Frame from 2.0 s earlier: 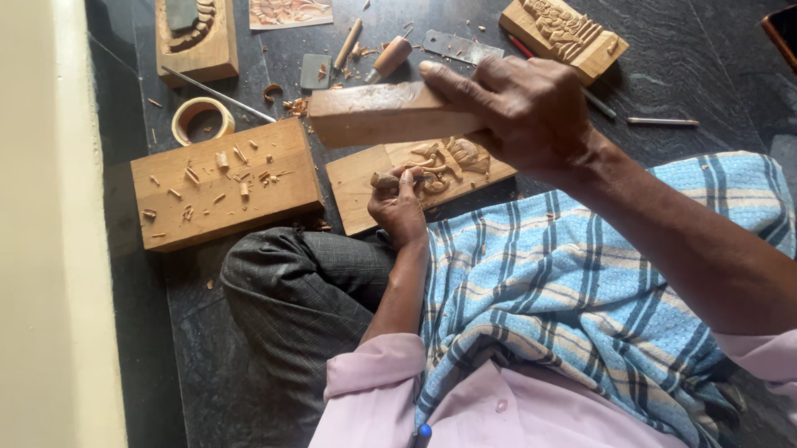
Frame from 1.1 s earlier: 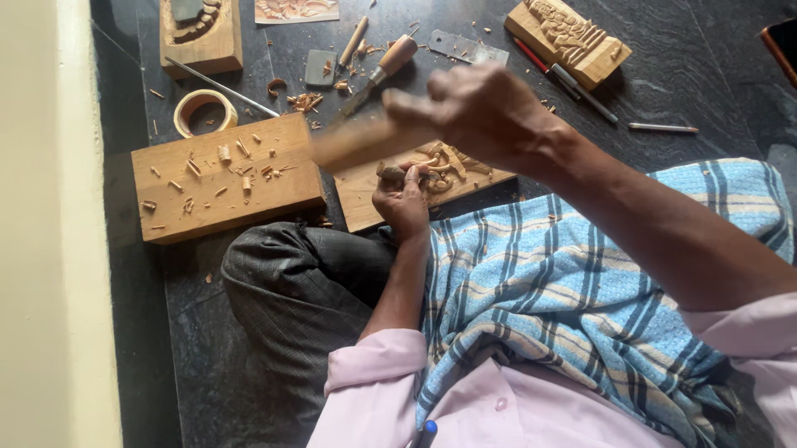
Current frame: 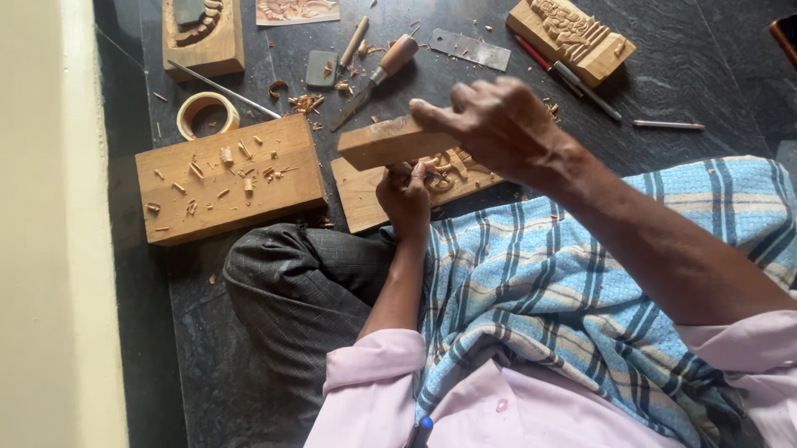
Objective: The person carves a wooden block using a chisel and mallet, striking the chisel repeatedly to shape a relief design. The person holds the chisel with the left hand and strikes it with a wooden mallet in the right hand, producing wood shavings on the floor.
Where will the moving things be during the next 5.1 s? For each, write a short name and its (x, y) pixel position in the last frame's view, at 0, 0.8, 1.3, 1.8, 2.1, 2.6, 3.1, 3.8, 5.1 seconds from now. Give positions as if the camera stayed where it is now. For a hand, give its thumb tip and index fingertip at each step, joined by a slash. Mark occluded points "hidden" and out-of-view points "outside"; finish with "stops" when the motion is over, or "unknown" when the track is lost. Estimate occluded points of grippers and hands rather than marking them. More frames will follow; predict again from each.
wooden block mallet: (408, 138) (508, 104) (505, 102) (537, 74) (546, 81) (538, 83) (535, 83) (522, 86) (510, 100)
narrow carving chisel: (400, 174) (399, 136) (421, 132) (456, 140) stops
left hand: (421, 163)/(421, 164) (415, 140)/(413, 134) (437, 150)/(437, 144) (451, 166)/(456, 150) (453, 165)/(459, 152) (450, 167)/(456, 151) (451, 167)/(457, 150) (448, 169)/(456, 150) (450, 163)/(454, 154)
right hand: (437, 126)/(421, 106) (501, 146)/(511, 135) (501, 146)/(513, 135) (523, 132)/(543, 119) (524, 142)/(549, 130) (520, 144)/(545, 125) (520, 139)/(548, 116) (520, 142)/(546, 97) (518, 137)/(541, 97)

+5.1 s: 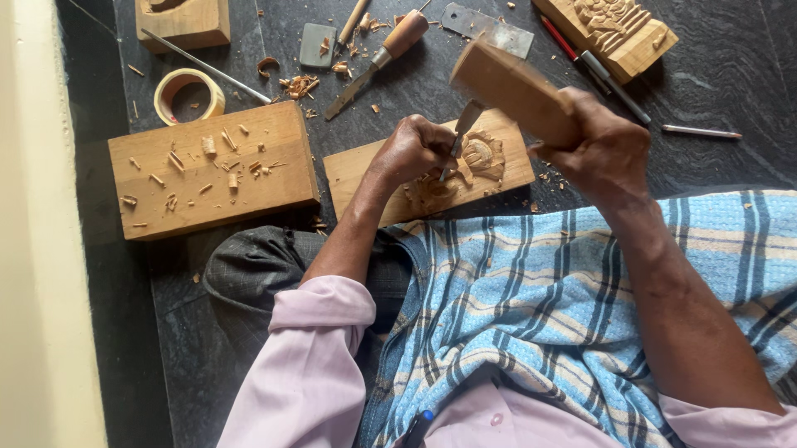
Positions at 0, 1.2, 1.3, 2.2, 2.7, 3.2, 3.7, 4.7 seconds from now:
wooden block mallet: (523, 95) (537, 62) (533, 60) (519, 58) (498, 91) (520, 62) (492, 73) (509, 101)
narrow carving chisel: (458, 139) (448, 137) (448, 136) (448, 137) (448, 140) (437, 145) (437, 152) (454, 151)
left hand: (453, 162)/(458, 152) (450, 162)/(453, 150) (448, 162)/(454, 148) (450, 161)/(454, 151) (449, 163)/(453, 154) (445, 168)/(446, 159) (443, 174)/(445, 165) (453, 172)/(456, 166)
right hand: (530, 137)/(559, 92) (527, 126)/(566, 69) (524, 121)/(565, 63) (518, 117)/(544, 68) (515, 127)/(531, 73) (513, 125)/(547, 62) (502, 126)/(528, 73) (526, 132)/(544, 78)

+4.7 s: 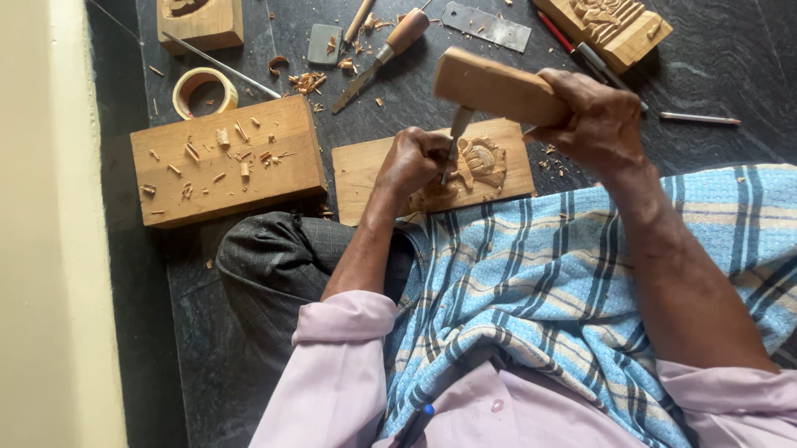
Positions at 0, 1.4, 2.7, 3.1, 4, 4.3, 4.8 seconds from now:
wooden block mallet: (506, 91) (528, 58) (500, 17) (474, 55) (504, 85) (539, 54) (517, 65)
narrow carving chisel: (453, 142) (448, 136) (432, 145) (447, 142) (456, 150) stops
right hand: (523, 122)/(540, 67) (527, 113)/(559, 63) (503, 72)/(526, 6) (497, 95)/(516, 40) (521, 128)/(538, 74) (533, 116)/(575, 57) (523, 126)/(552, 70)

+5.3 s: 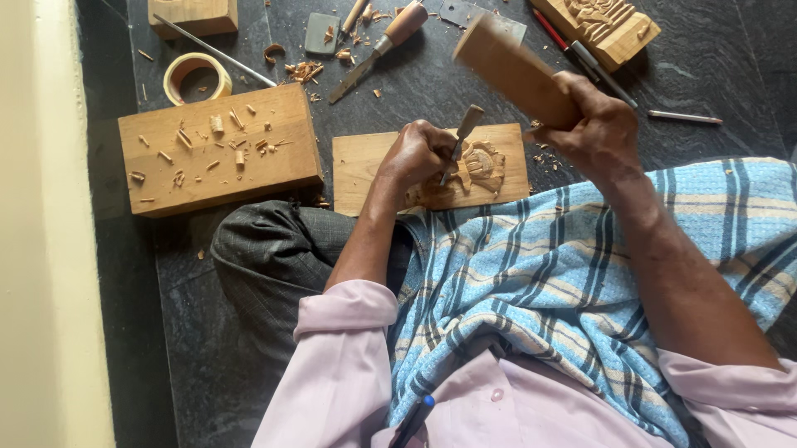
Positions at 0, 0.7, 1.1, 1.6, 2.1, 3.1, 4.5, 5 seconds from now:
wooden block mallet: (523, 75) (555, 64) (543, 64) (525, 64) (496, 96) (510, 71) (533, 58) (520, 58)
narrow carving chisel: (458, 143) (435, 130) (447, 143) (450, 145) (449, 147) (434, 145) (419, 136) (438, 151)
left hand: (452, 160)/(463, 146) (445, 150)/(445, 140) (454, 163)/(458, 153) (454, 167)/(458, 155) (454, 167)/(457, 155) (443, 162)/(444, 154) (436, 154)/(434, 145) (445, 167)/(446, 160)
right hand: (527, 127)/(551, 80) (543, 130)/(569, 88) (536, 132)/(564, 83) (525, 125)/(553, 65) (519, 127)/(534, 72) (516, 129)/(547, 72) (531, 116)/(569, 54) (521, 112)/(554, 61)

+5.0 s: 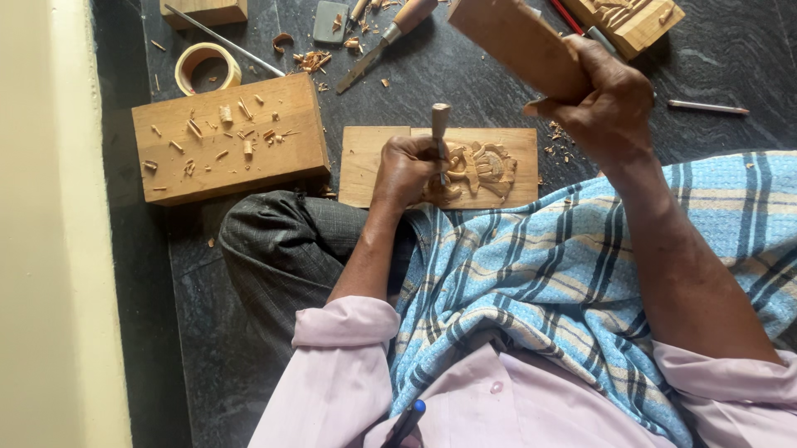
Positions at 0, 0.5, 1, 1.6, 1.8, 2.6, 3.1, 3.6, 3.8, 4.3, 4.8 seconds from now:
wooden block mallet: (523, 47) (543, 68) (492, 99) (484, 91) (482, 90) (477, 89) (472, 64) (548, 77) (551, 89) (554, 97) (554, 97)
narrow carving chisel: (441, 144) (379, 104) (415, 118) (389, 117) (419, 136) (369, 90) (362, 99) (344, 96) (337, 95) (319, 109) (302, 117)
wooden plank with partly carved relief: (438, 167) (438, 167) (438, 167) (436, 155) (432, 154) (430, 153) (435, 142) (434, 132) (434, 132) (437, 130) (439, 139)
left hand: (449, 160)/(449, 153) (398, 121)/(396, 108) (431, 143)/(430, 137) (418, 145)/(391, 110) (427, 154)/(398, 113) (376, 94)/(382, 84) (369, 106)/(378, 93) (368, 94)/(369, 99) (356, 90)/(366, 98) (328, 92)/(346, 102) (311, 101)/(330, 108)
right hand: (524, 104)/(559, 50) (545, 133)/(574, 102) (482, 157)/(519, 125) (478, 151)/(510, 115) (477, 149)/(511, 113) (473, 149)/(505, 113) (468, 120)/(499, 92) (543, 127)/(578, 109) (544, 129)/(583, 112) (469, 169)/(483, 89) (468, 191)/(481, 90)

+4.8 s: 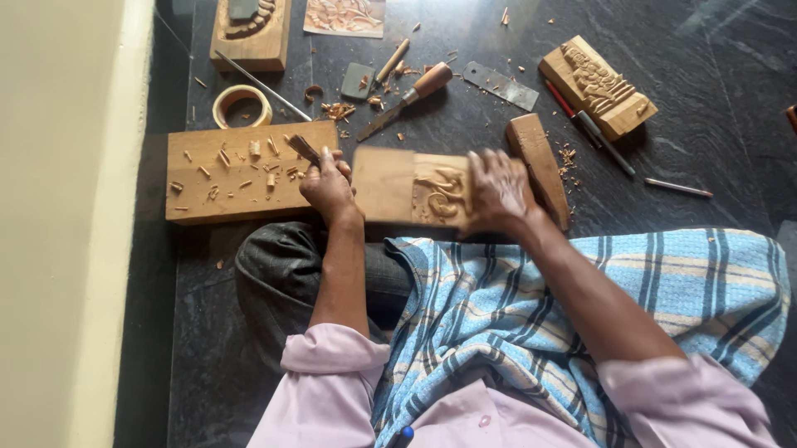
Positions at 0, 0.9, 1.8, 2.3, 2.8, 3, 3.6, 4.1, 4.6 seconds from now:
narrow carving chisel: (316, 159) (319, 147) (276, 146) (276, 144) (442, 165) (511, 182) stops
wooden plank with partly carved relief: (436, 190) (425, 162) (430, 174) (427, 183) (414, 180) stops
left hand: (327, 147)/(342, 155) (329, 144)/(343, 154) (283, 132)/(301, 138) (281, 131)/(299, 136) (449, 173)/(463, 149) (499, 197)/(496, 149) (522, 222)/(532, 203) (525, 234)/(540, 212) (519, 225)/(526, 214)
right hand: (458, 239)/(475, 153) (461, 184)/(476, 136) (445, 200)/(489, 152) (441, 210)/(482, 162) (539, 162)/(538, 154) (511, 178)/(499, 181) (519, 193)/(530, 192) (545, 156)/(555, 153) (533, 206)/(555, 195)

